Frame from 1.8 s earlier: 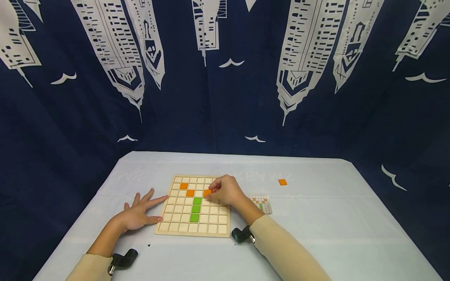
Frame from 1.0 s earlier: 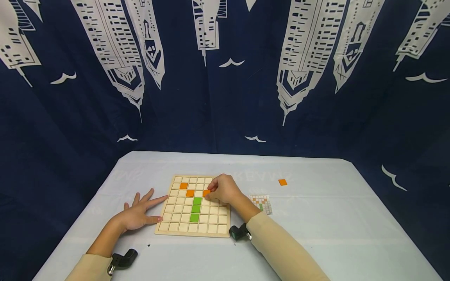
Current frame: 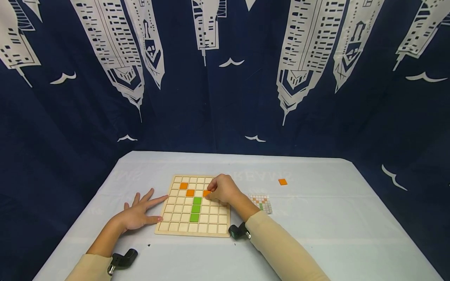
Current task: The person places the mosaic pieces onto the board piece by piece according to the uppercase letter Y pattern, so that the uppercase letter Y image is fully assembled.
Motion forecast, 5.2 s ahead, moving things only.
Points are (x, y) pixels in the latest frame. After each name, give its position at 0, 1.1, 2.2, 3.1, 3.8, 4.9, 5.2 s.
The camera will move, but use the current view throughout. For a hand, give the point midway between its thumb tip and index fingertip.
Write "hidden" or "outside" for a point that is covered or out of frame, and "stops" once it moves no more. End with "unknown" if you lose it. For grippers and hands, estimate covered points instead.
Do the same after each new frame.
right hand: (212, 195) (224, 190) (257, 182) (276, 177) (285, 178) (287, 181) (287, 182)

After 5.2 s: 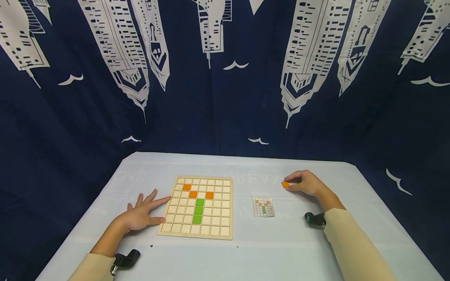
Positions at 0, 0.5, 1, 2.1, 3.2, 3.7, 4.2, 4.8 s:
orange square mosaic tile: (285, 184) (285, 184) (285, 184) (286, 185) (280, 190) (276, 190) (269, 190) (258, 191)
right hand: (290, 185) (289, 186) (290, 186) (290, 187) (284, 192) (279, 192) (272, 192) (262, 193)

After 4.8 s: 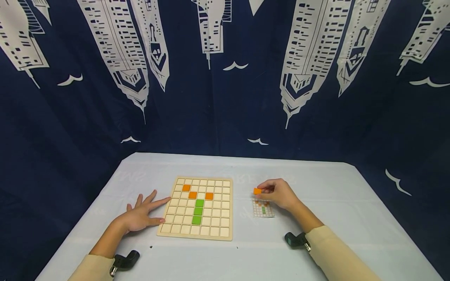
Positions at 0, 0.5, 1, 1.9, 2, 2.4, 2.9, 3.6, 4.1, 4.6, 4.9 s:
orange square mosaic tile: (257, 191) (246, 191) (234, 190) (222, 189) (222, 189) (220, 188) stops
right hand: (262, 194) (251, 193) (238, 193) (226, 191) stops

